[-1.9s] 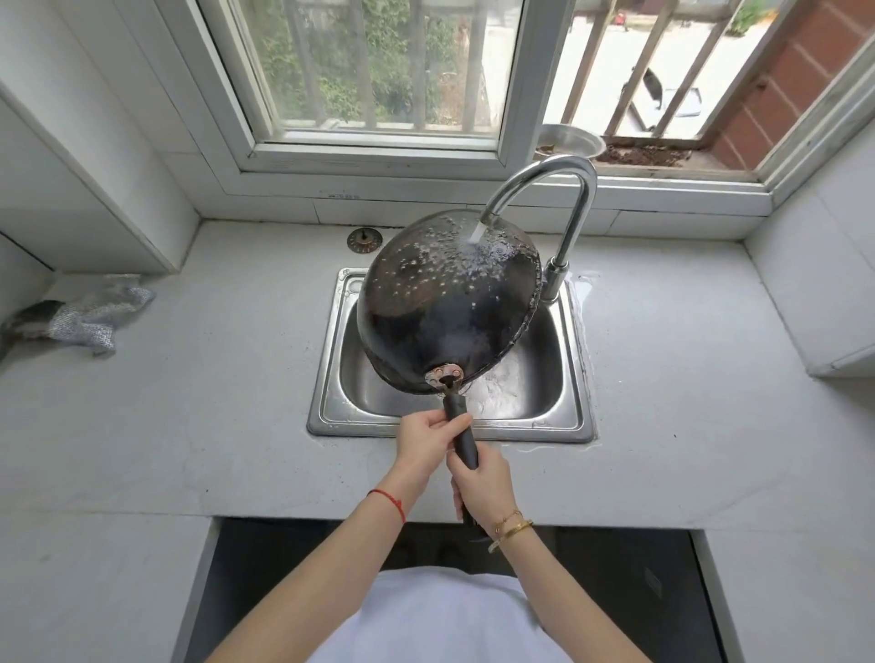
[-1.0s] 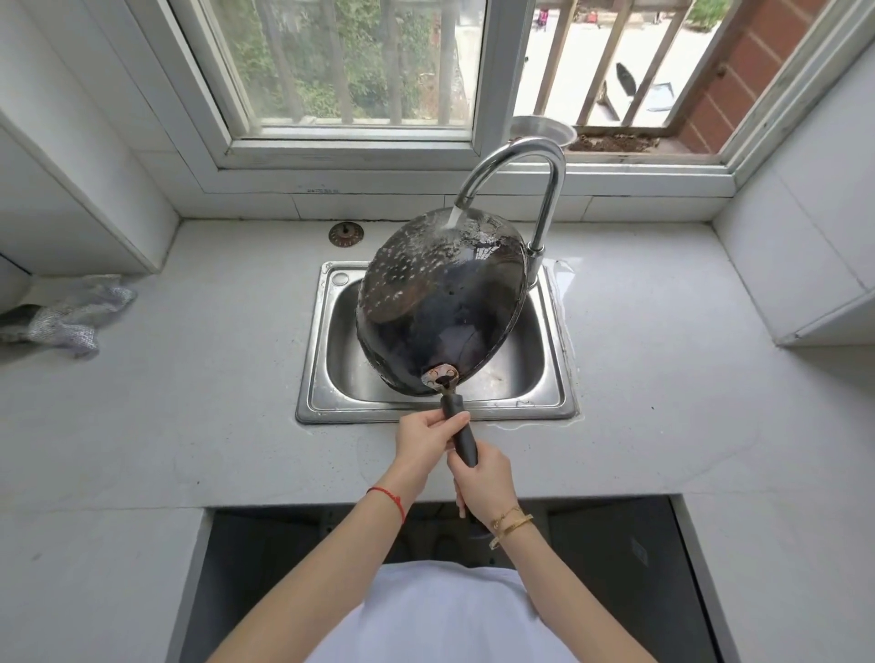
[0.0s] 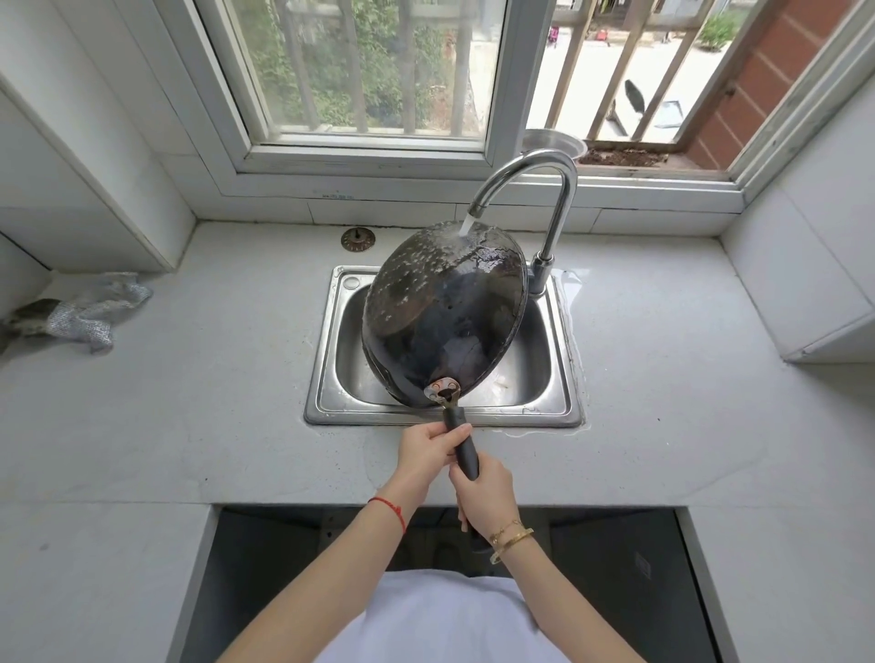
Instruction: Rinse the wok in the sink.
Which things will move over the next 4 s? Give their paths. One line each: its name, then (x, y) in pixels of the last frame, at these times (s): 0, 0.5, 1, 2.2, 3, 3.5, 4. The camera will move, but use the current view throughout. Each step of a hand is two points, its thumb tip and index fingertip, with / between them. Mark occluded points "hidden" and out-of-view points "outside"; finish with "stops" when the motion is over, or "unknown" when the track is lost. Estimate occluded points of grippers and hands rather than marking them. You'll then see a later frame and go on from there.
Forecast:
black wok with long handle: (444, 313) (446, 316) (447, 314) (440, 319) (444, 325) (442, 304) (434, 289)
left hand: (469, 428)/(467, 426) (469, 428)/(465, 426) (471, 429)/(467, 427) (467, 431)/(464, 430) (467, 438)/(464, 437) (466, 417)/(461, 416) (458, 398)/(455, 399)
right hand: (452, 461)/(453, 468) (451, 462)/(452, 469) (452, 462)/(453, 470) (450, 466)/(450, 471) (449, 474)/(450, 482) (444, 450)/(444, 466) (439, 429)/(439, 445)

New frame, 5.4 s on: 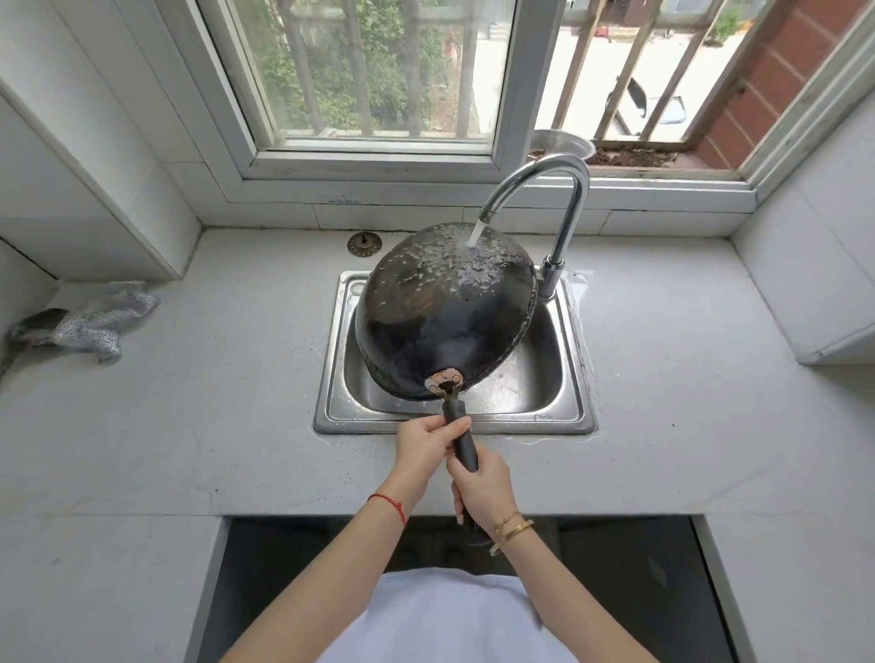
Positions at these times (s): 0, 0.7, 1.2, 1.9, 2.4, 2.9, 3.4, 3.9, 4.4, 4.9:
black wok with long handle: (446, 312) (444, 326) (445, 325) (447, 325) (447, 317) (443, 311) (443, 322) (446, 331) (448, 312) (426, 311)
left hand: (469, 421)/(465, 421) (471, 438)/(467, 437) (472, 437)/(466, 435) (474, 436)/(470, 437) (473, 426)/(468, 427) (469, 421)/(465, 421) (469, 432)/(466, 431) (471, 444)/(469, 444) (475, 427)/(473, 425) (468, 436)/(467, 434)
right hand: (449, 454)/(448, 466) (453, 471)/(452, 480) (454, 471)/(454, 480) (455, 470)/(456, 485) (451, 459)/(451, 474) (449, 455)/(450, 468) (450, 467)/(452, 478) (451, 477)/(450, 490) (457, 461)/(456, 470) (449, 464)/(449, 477)

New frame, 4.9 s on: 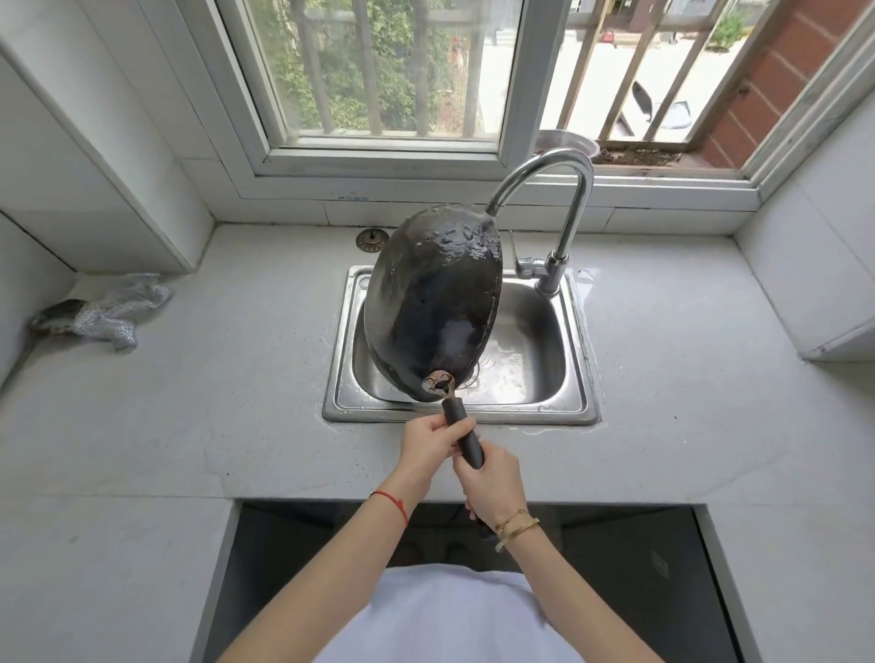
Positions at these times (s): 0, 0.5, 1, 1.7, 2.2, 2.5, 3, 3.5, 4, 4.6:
black wok with long handle: (433, 301) (438, 294) (433, 292) (439, 324) (440, 335) (439, 329) (438, 324) stops
left hand: (473, 422)/(473, 421) (481, 422)/(482, 422) (487, 417)/(496, 416) (487, 437)/(486, 439) (473, 450)/(481, 446) (469, 451)/(474, 444) (462, 449)/(469, 440) (460, 446)/(463, 438) (462, 446)/(462, 438) (462, 443)/(456, 436)
right hand: (455, 449)/(455, 461) (461, 448)/(467, 467) (471, 450)/(477, 463) (460, 466)/(463, 476) (451, 472)/(451, 484) (450, 471)/(449, 485) (440, 469)/(441, 481) (520, 324)/(525, 318) (499, 254)/(507, 236) (512, 273)/(519, 259)

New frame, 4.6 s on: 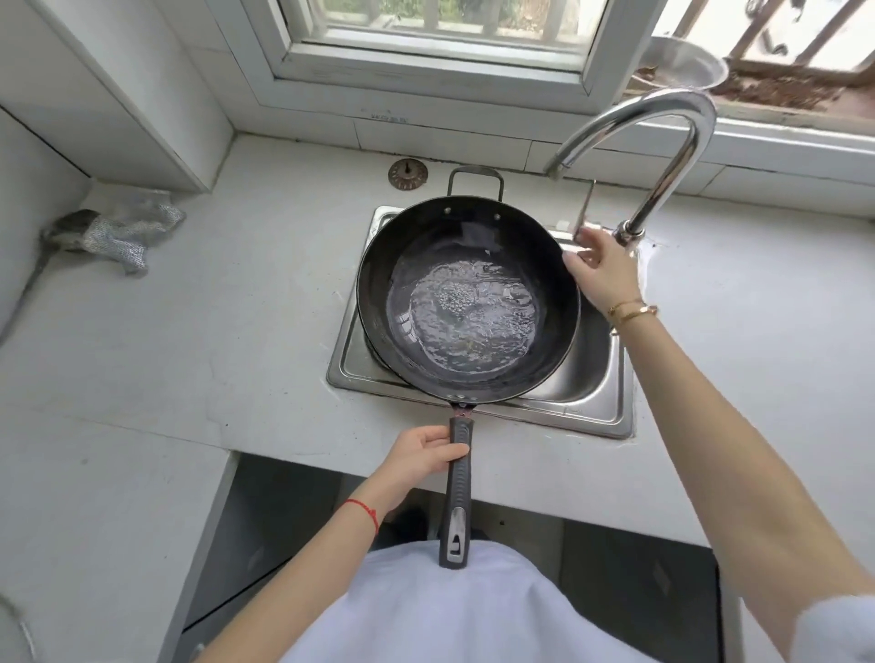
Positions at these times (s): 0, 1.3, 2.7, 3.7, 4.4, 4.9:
black wok with long handle: (468, 301) (462, 319) (434, 296) (407, 265) (405, 245) (438, 233)
left hand: (467, 447)/(464, 433) (473, 460)/(482, 453) (474, 455)/(485, 441) (455, 431)/(455, 430) (451, 428)/(448, 418) (446, 421)/(453, 418)
right hand: (566, 253)/(581, 232) (451, 484)/(446, 491) (454, 492)/(449, 501) (430, 463)/(434, 470) (418, 466)/(425, 481) (401, 459)/(406, 480)

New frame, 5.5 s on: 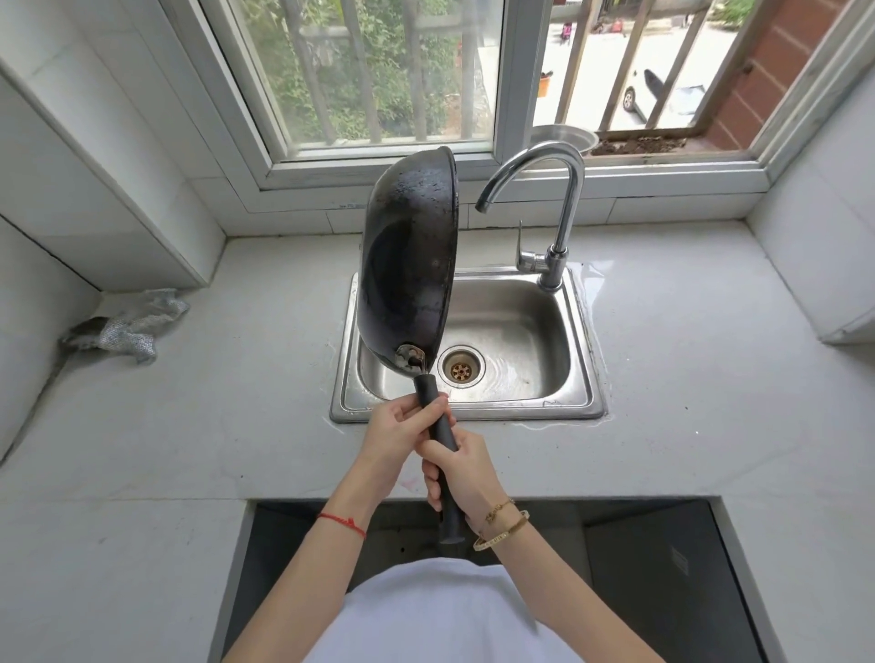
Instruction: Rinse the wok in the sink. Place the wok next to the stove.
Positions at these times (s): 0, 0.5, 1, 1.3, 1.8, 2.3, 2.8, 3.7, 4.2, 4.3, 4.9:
black wok with long handle: (409, 261) (412, 245) (405, 245) (400, 249) (372, 251) (341, 283) (327, 305) (647, 406) outside outside hidden
left hand: (446, 401)/(450, 406) (441, 389)/(445, 389) (440, 395)/(442, 391) (436, 398)/(439, 395) (433, 402)/(442, 399) (431, 416)/(433, 405) (428, 437)/(436, 421) outside/(635, 647) outside outside outside
right hand: (418, 443)/(424, 457) (410, 432)/(414, 448) (408, 437)/(415, 452) (408, 440)/(414, 456) (413, 447)/(420, 459) (416, 459)/(425, 465) (410, 493)/(418, 496) outside outside outside outside

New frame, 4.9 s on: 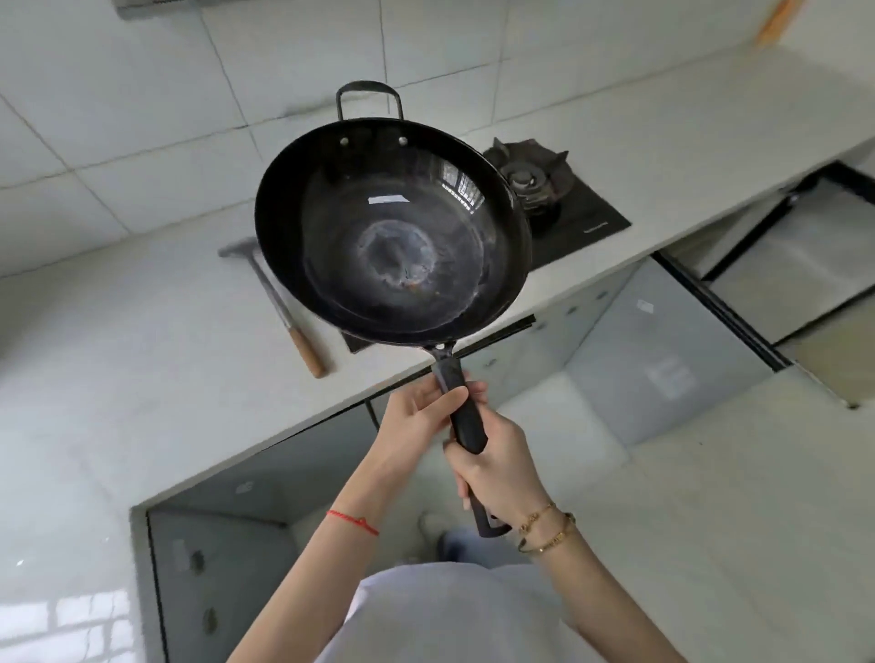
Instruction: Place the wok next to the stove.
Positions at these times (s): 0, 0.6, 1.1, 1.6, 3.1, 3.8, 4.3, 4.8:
black wok with long handle: (392, 232) (739, 273) outside outside (840, 74) (676, 81) (658, 93) (663, 92)
left hand: (460, 393)/(470, 385) (731, 445)/(737, 435) outside outside (862, 149)/(862, 147) (711, 139)/(709, 142) (696, 149)/(696, 153) (697, 154)/(686, 159)
right hand: (452, 446)/(453, 438) (695, 481)/(707, 480) outside outside (873, 169)/outside (721, 145)/(719, 147) (704, 161)/(700, 162) (708, 160)/(703, 164)

